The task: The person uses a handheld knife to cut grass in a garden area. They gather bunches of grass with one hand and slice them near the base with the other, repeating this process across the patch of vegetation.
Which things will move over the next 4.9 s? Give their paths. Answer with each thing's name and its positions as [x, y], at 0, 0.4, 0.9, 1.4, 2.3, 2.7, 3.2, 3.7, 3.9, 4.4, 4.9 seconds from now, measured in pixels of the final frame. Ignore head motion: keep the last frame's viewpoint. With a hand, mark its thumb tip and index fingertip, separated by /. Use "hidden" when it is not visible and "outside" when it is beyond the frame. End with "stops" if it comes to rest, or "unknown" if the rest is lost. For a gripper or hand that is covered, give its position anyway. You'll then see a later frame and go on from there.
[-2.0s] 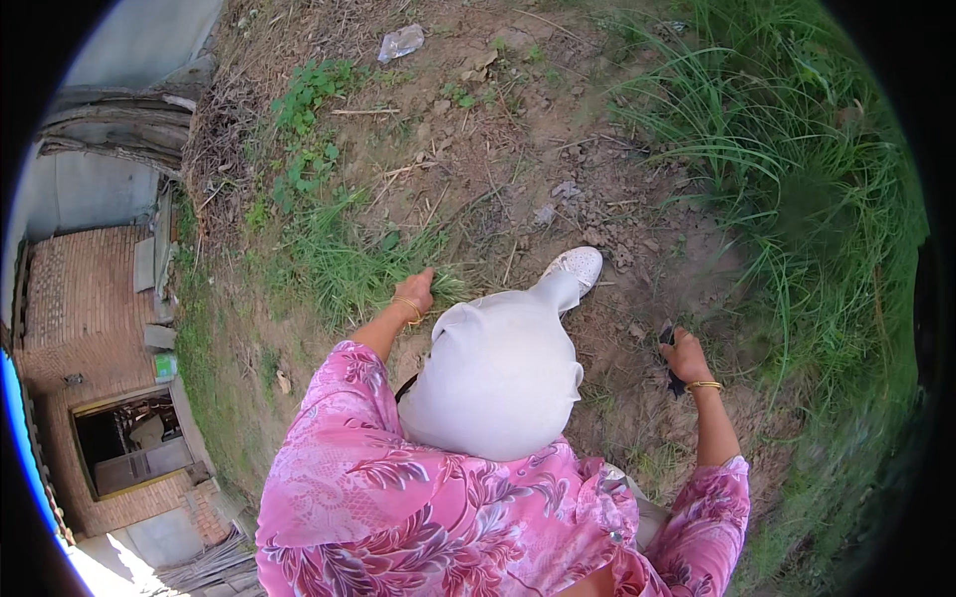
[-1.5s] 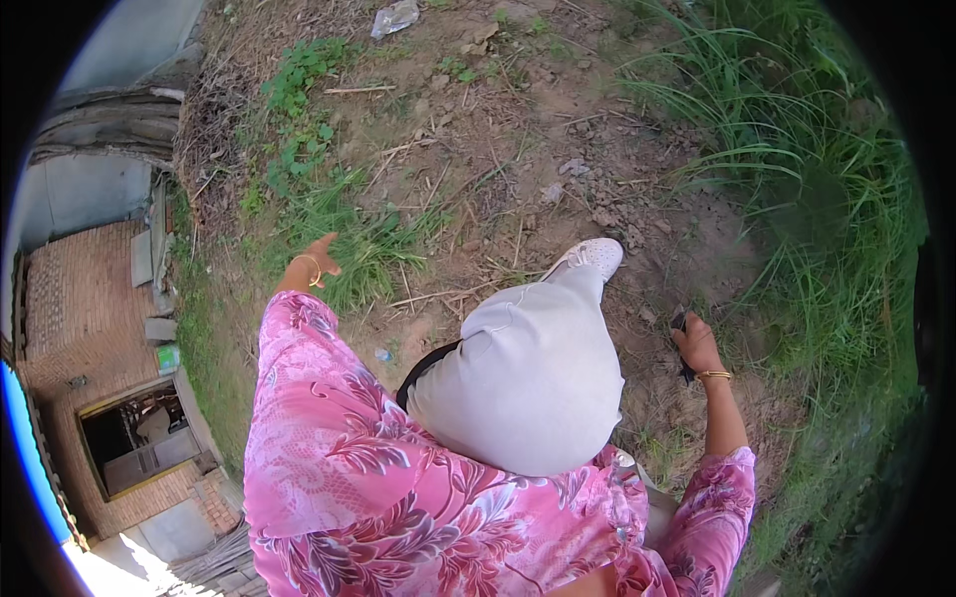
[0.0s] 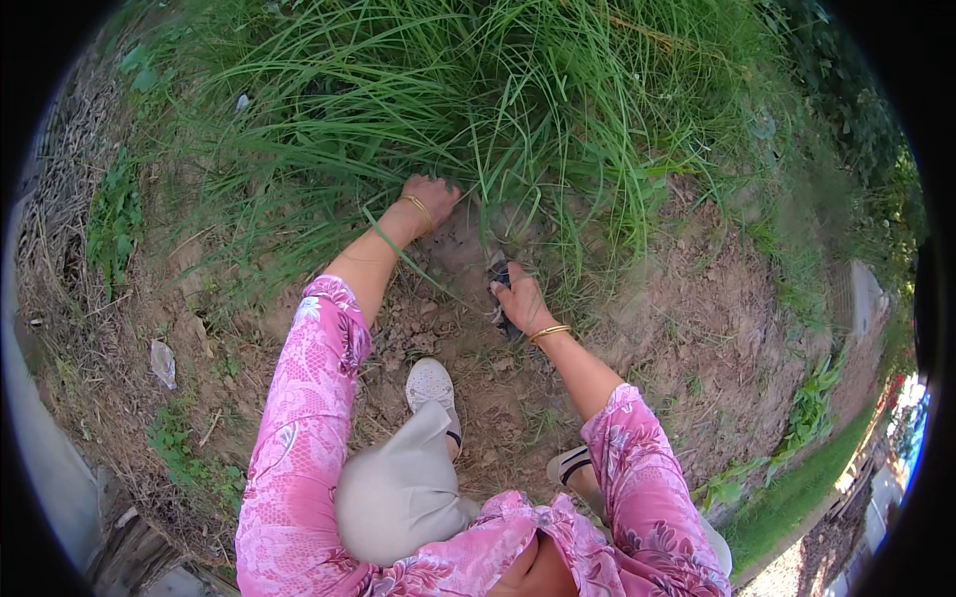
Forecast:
knife with dark handle: [497, 269] [505, 263] [497, 249] [475, 288] [454, 223] [463, 275] [436, 234] [423, 294] [428, 309] [430, 279] [386, 237]
bunch of long grass blades: [391, 172] [388, 174] [388, 175] [360, 190] [358, 207] [325, 256] [323, 222] [311, 258] [282, 323] [283, 236] [273, 246]
left hand: [435, 215]/[449, 192] [436, 209]/[444, 192] [439, 208]/[438, 202] [413, 201]/[408, 201] [400, 244]/[399, 214] [368, 266]/[366, 258] [369, 213]/[370, 198] [359, 259]/[360, 246] [328, 318]/[323, 302] [336, 217]/[336, 202] [324, 226]/[322, 222]
right hand: [496, 286]/[506, 272] [500, 279]/[512, 263] [490, 257]/[501, 249] [477, 304]/[489, 295] [443, 240]/[452, 238] [464, 290]/[475, 284] [433, 252]/[446, 242] [427, 312]/[438, 303] [444, 333]/[455, 319] [448, 311]/[443, 282] [384, 241]/[394, 229]

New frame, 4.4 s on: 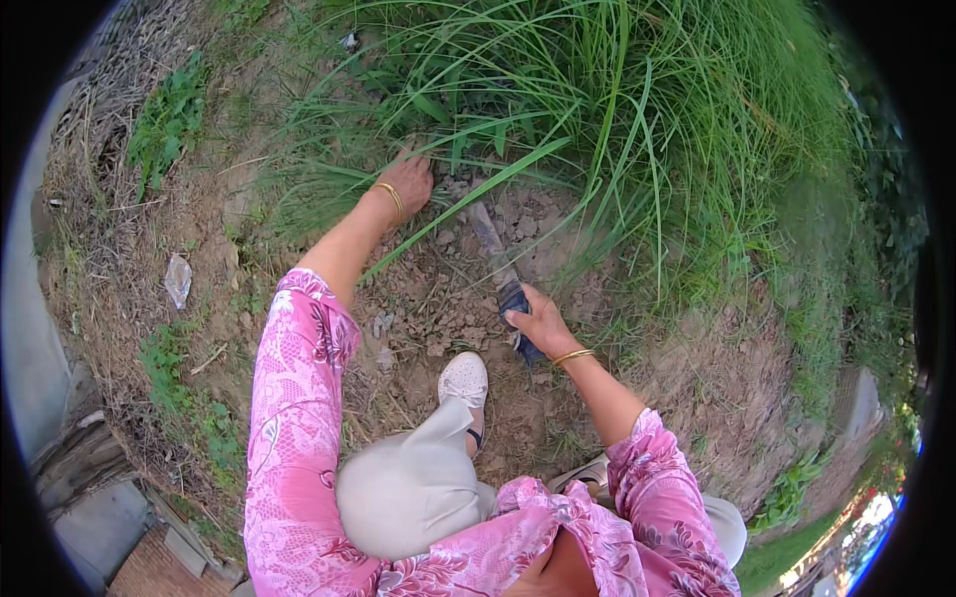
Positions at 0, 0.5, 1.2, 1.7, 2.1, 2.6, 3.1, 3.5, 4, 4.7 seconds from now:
knife with dark handle: [503, 276] [470, 221] [480, 306] [518, 253] [532, 218] [494, 203] [531, 200] [511, 178] [498, 204] [488, 198]
bunch of long grass blades: [361, 187] [348, 194] [366, 252] [371, 224] [427, 144] [407, 165] [366, 207] [386, 236] [370, 245] [370, 246]
left hand: [423, 186]/[426, 170] [408, 190]/[406, 186] [410, 259]/[411, 253] [420, 226]/[427, 214] [478, 150]/[490, 132] [465, 164]/[465, 152] [415, 201]/[419, 188] [412, 236]/[415, 219] [412, 230]/[416, 219] [419, 231]/[422, 217]
right hand: [513, 313]/[514, 283] [467, 225]/[480, 216] [489, 326]/[498, 313] [517, 283]/[533, 279] [526, 234]/[541, 224] [493, 214]/[497, 217] [518, 209]/[525, 201] [473, 182]/[482, 174] [495, 227]/[503, 215] [493, 227]/[499, 216]

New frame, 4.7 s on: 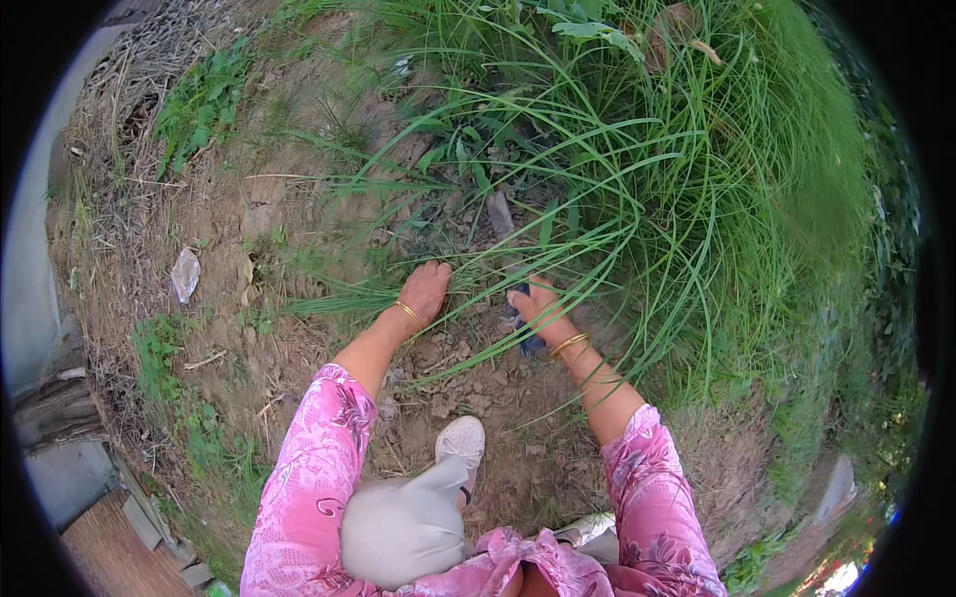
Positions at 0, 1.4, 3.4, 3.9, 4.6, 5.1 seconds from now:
knife with dark handle: [514, 269] [483, 207] [474, 294] [579, 321] [576, 340] [572, 354]
bunch of long grass blades: [388, 294] [398, 300] [391, 291] [387, 319] [479, 270] [481, 335]
left hand: [439, 288]/[445, 275] [442, 289]/[447, 278] [433, 287]/[441, 271] [436, 328]/[442, 319] [515, 286]/[540, 271] [515, 356]/[554, 350]
right hand: [514, 300]/[521, 288] [479, 211]/[485, 214] [480, 299]/[493, 285] [573, 331]/[584, 330] [564, 356]/[575, 349] [564, 359]/[574, 350]

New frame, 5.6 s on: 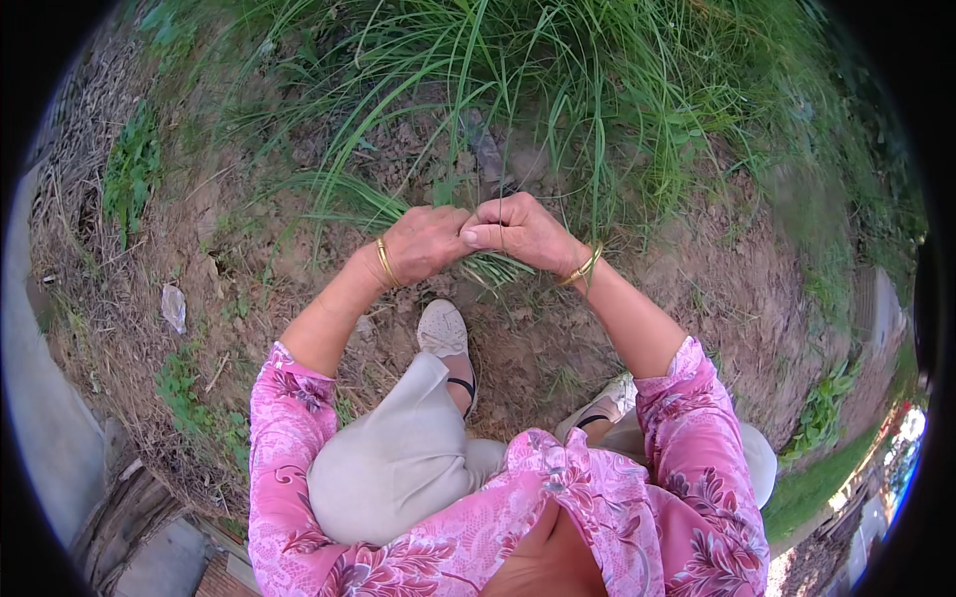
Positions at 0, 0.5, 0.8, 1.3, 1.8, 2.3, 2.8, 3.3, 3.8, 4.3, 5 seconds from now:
knife with dark handle: [490, 164] [490, 164] [490, 164] [486, 165] [489, 172] [488, 170] [499, 194] [511, 182] [513, 181] [507, 212] [715, 286]
bunch of long grass blades: [409, 224] [420, 224] [395, 226] [379, 86] [317, 114] [321, 135] [348, 287] [310, 474] [301, 485] [301, 485] hidden
left hand: [458, 246]/[482, 237] [470, 256]/[490, 251] [435, 242]/[461, 232] [436, 91]/[442, 83] [368, 114]/[374, 102] [375, 121]/[374, 119] [391, 269]/[394, 256] [311, 480]/[291, 458] [351, 493]/[319, 480] [348, 421]/[344, 410] [561, 266]/[555, 261]
right hand: [469, 228]/[477, 241] [478, 233]/[500, 256] [490, 222]/[493, 229] [507, 222]/[518, 184] [508, 223]/[525, 189] [508, 221]/[517, 188] [516, 209]/[514, 171] [526, 192]/[522, 148] [526, 194]/[527, 144] [516, 222]/[528, 216] [694, 314]/[692, 301]

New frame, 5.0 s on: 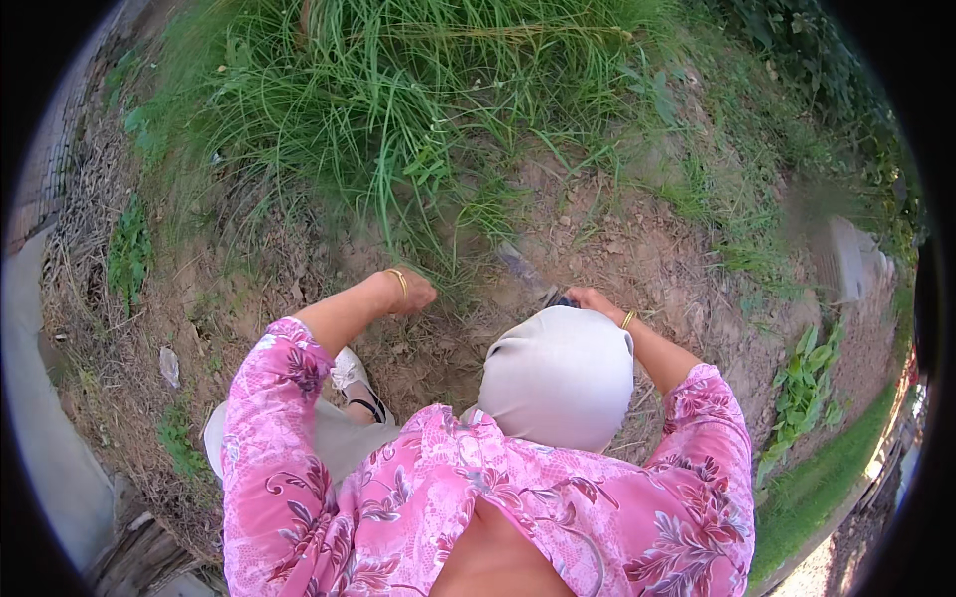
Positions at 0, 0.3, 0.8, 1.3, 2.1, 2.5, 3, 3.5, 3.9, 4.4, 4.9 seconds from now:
knife with dark handle: [541, 287] [572, 281] [553, 275] [535, 250] [498, 256] [490, 265] [497, 269] [496, 262] [477, 259] [493, 269] [508, 265]
small handful of grass and weeds: [481, 216] [481, 216] [492, 185] [468, 201] [452, 203] [441, 212] [469, 210] [448, 220] [434, 212] [438, 237] [460, 244]
left hand: [415, 303]/[413, 300] [498, 286]/[502, 278] [494, 220]/[505, 197] [474, 216]/[473, 210] [463, 221]/[461, 220] [461, 225]/[457, 226] [472, 235]/[467, 212] [444, 226]/[441, 226] [438, 219]/[434, 217] [438, 251]/[432, 247] [457, 244]/[456, 246]
right hand: [560, 320]/[560, 309] [574, 309]/[573, 297] [555, 308]/[552, 289] [535, 271]/[539, 269] [496, 281]/[504, 288] [489, 284]/[493, 292] [496, 291]/[504, 296] [491, 278]/[499, 284] [482, 283]/[486, 283] [494, 296]/[502, 295] [512, 290]/[523, 289]

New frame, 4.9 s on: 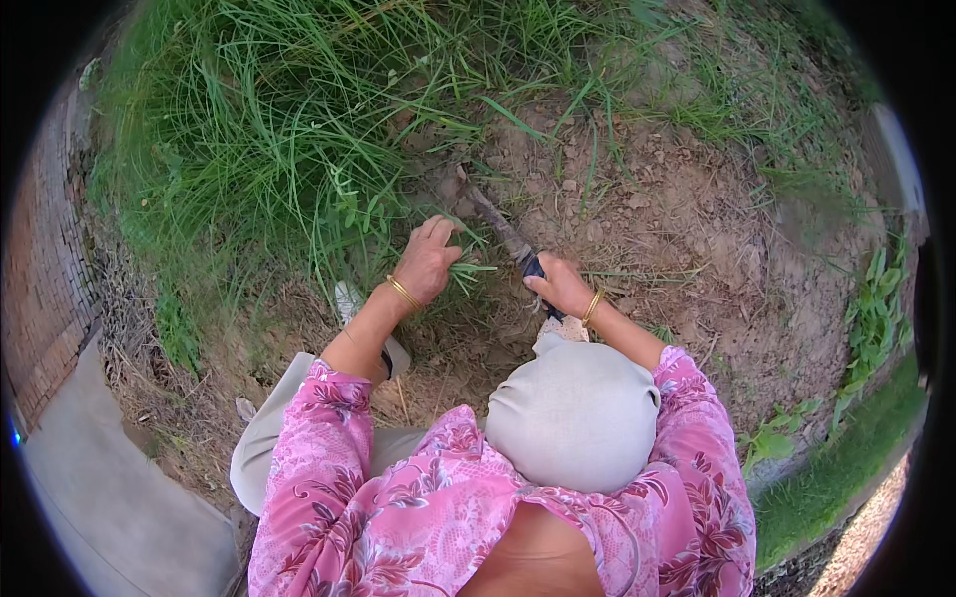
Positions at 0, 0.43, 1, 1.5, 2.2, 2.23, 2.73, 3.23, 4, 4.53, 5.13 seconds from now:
knife with dark handle: [518, 251] [514, 252] [499, 259] [481, 259] [466, 264] [462, 264] [454, 266] [453, 282] [444, 243] [441, 257] [500, 259]
small handful of grass and weeds: [448, 260] [426, 218] [415, 222] [375, 228] [397, 248] [394, 249] [400, 259] [406, 265] [397, 252] [385, 258] [428, 261]
left hand: [451, 252]/[451, 254] [440, 213]/[440, 236] [429, 205]/[428, 231] [400, 236]/[390, 246] [402, 257]/[399, 241] [401, 258]/[398, 243] [405, 262]/[406, 256] [404, 268]/[407, 262] [383, 265]/[384, 251] [382, 271]/[381, 271] [428, 272]/[429, 263]
right hand: [529, 279]/[542, 273] [529, 282]/[538, 276] [507, 280]/[519, 283] [481, 284]/[488, 288] [479, 282]/[488, 277] [478, 283]/[488, 278] [461, 283]/[471, 280] [456, 300]/[467, 293] [446, 260]/[456, 254] [448, 268]/[457, 263] [517, 291]/[527, 281]

